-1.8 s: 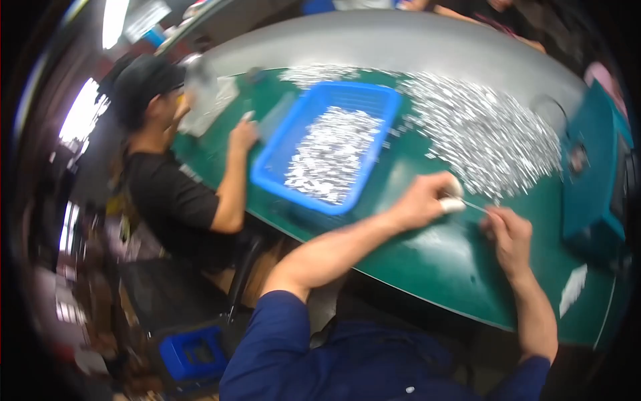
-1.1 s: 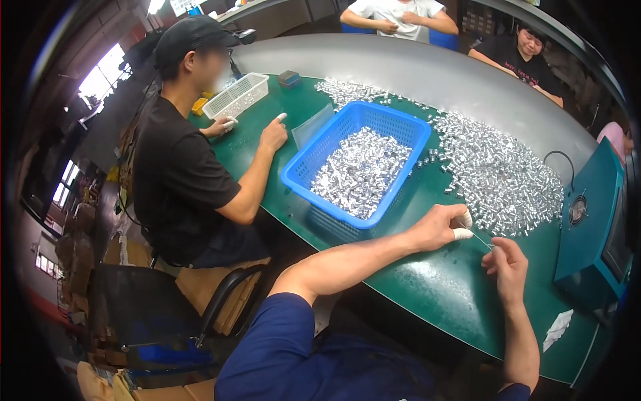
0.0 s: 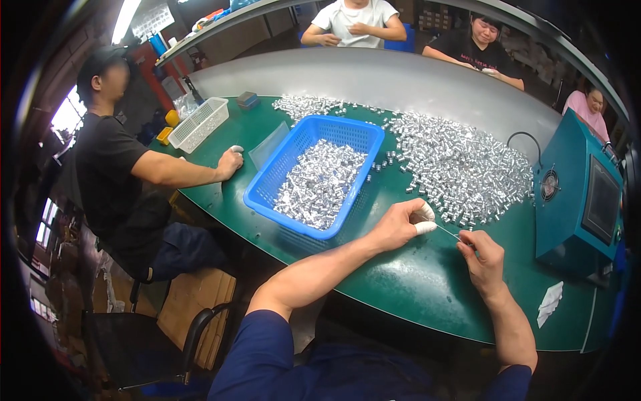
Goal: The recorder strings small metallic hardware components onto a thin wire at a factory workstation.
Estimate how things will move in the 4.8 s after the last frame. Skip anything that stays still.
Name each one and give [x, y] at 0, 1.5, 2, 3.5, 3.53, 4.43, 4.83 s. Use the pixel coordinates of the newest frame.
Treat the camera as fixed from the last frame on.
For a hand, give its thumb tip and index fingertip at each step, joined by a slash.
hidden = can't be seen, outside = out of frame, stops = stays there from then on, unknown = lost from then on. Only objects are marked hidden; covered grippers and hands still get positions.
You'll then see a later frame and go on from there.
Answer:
left hand: [433, 227]/[430, 220] [425, 224]/[422, 216] [428, 229]/[426, 219] [422, 224]/[431, 217] stops
right hand: [463, 242]/[464, 234] [465, 235]/[461, 236] [454, 249]/[458, 234] [479, 227]/[473, 235] [478, 227]/[472, 235] [475, 233]/[476, 236] [476, 234]/[477, 237]

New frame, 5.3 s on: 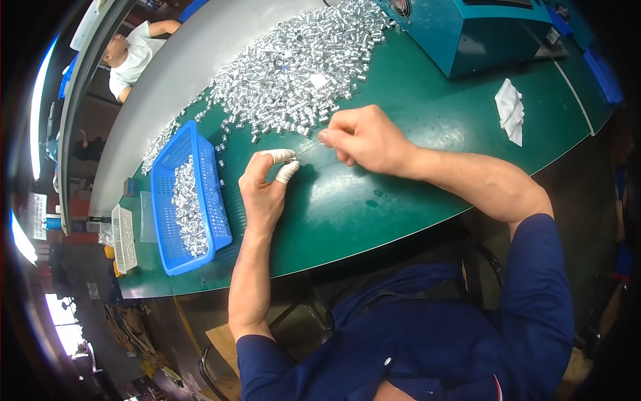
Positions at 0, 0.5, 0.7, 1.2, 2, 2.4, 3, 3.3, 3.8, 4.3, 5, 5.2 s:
thin metal wire with looped end: [312, 146] [310, 148] [317, 152] [315, 149] [319, 151] [321, 150] [318, 156] hidden hidden hidden hidden [314, 121]
small silver metal fitting: [294, 158] [295, 159] [301, 160] [300, 159] [300, 160] [301, 161] [302, 162] [261, 149] [279, 158] hidden hidden hidden
left hand: [295, 165]/[288, 156] [296, 166]/[292, 163] [302, 167]/[295, 161] [303, 165]/[295, 158] [305, 168]/[298, 161] [304, 167]/[296, 159] [304, 167]/[298, 161] [268, 156]/[261, 146] [277, 165]/[273, 152] [230, 172]/[220, 157] [275, 148]/[273, 140] [272, 144]/[271, 135]
right hand: [323, 138]/[334, 145] [326, 148]/[327, 135] [329, 140]/[337, 148] [330, 146]/[336, 145] [330, 141]/[328, 141] [332, 149]/[335, 150] [331, 142]/[336, 147] [348, 88]/[354, 105] [331, 106]/[338, 119] [336, 97]/[339, 110] [331, 113]/[332, 115] [332, 117]/[329, 112]

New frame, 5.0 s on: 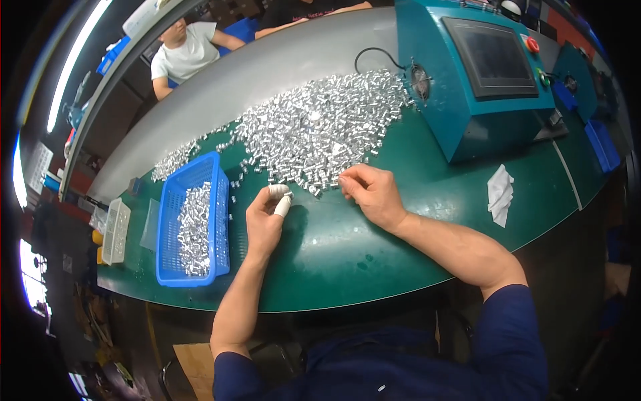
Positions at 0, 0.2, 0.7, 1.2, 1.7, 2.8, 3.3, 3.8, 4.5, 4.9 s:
thin metal wire with looped end: hidden [328, 184] [324, 191] [321, 198] [321, 203] [323, 201] [321, 205] [328, 197] [324, 201] [323, 193]
small silver metal fitting: [288, 194] [288, 192] [294, 196] [296, 199] [295, 205] [295, 207] [300, 209] [308, 206] [302, 210] [292, 202]
left hand: [287, 198]/[286, 190] [285, 194]/[286, 186] [291, 197]/[296, 187] [291, 201]/[300, 188] [292, 208]/[295, 197] [293, 209]/[294, 200] [299, 215]/[298, 206] [308, 214]/[305, 207] [299, 211]/[299, 205] [287, 204]/[289, 196]
right hand: [343, 180]/[343, 181] [343, 185]/[341, 179] [343, 190]/[338, 184] [338, 199]/[334, 194] [340, 204]/[339, 200] [340, 201]/[340, 198] [343, 206]/[341, 203] [343, 188]/[337, 194] [346, 192]/[346, 190] [348, 184]/[353, 186]

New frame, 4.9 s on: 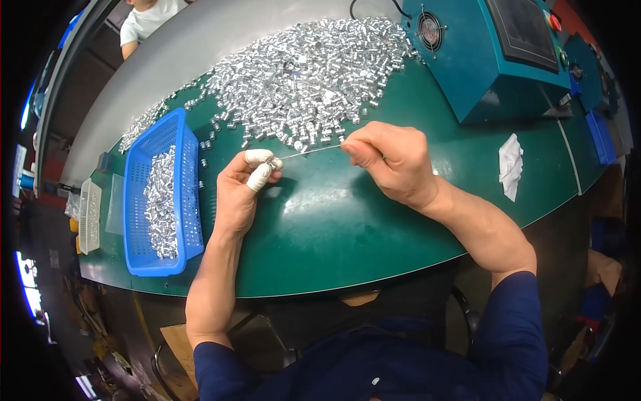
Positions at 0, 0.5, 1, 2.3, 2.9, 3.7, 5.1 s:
thin metal wire with looped end: [316, 150] [316, 157] [312, 165] [323, 169] [323, 158] [317, 160] [317, 159]
small silver metal fitting: [274, 163] [277, 167] [280, 172] [286, 170] [293, 173] [292, 174] [285, 169]
left hand: [268, 166]/[270, 155] [274, 172]/[274, 160] [281, 180]/[277, 168] [285, 175]/[284, 161] [294, 181]/[289, 171] [290, 175]/[290, 172] [286, 177]/[284, 170]
right hand: [350, 139]/[354, 142] [342, 153]/[349, 152] [337, 159]/[339, 168] [336, 176]/[343, 170] [338, 148]/[335, 164] [343, 157]/[344, 141] [335, 156]/[334, 158]

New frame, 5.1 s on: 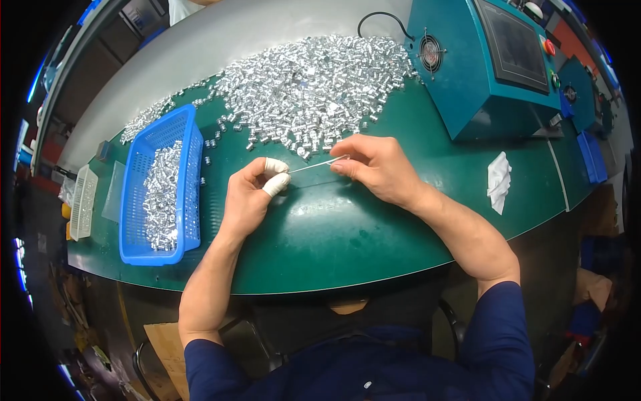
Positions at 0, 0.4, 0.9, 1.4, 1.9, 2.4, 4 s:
right hand: [335, 163]/[334, 165] [338, 156]/[336, 168] [331, 166]/[330, 173] [337, 176]/[340, 156] [333, 165]/[330, 173] [328, 168]/[325, 178] [327, 168]/[325, 171]

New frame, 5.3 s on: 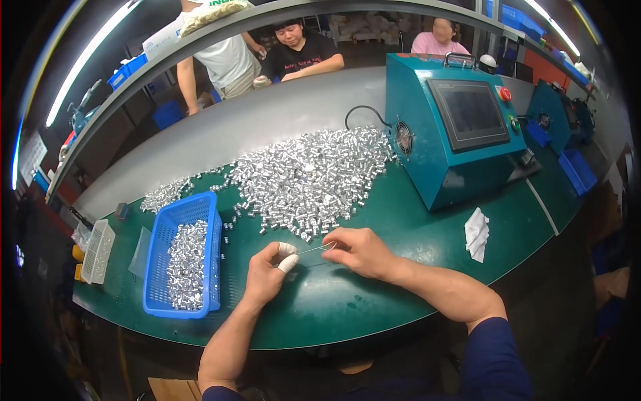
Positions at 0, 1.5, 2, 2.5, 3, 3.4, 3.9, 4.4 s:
small silver metal fitting: [294, 254] [292, 251] [290, 247] [274, 242] [277, 245] [279, 246] [282, 243] [291, 249]
left hand: [298, 261]/[293, 254] [291, 255]/[294, 248] [284, 249]/[288, 241] [282, 248]/[274, 236] [287, 251]/[278, 240] [288, 252]/[279, 242] [284, 250]/[281, 238] [295, 255]/[291, 247]
right hand: [328, 248]/[330, 250] [328, 257]/[323, 246] [328, 242]/[328, 246] [331, 242]/[331, 235] [329, 248]/[330, 243] [328, 250]/[329, 245] [332, 240]/[330, 236] [327, 246]/[323, 234]

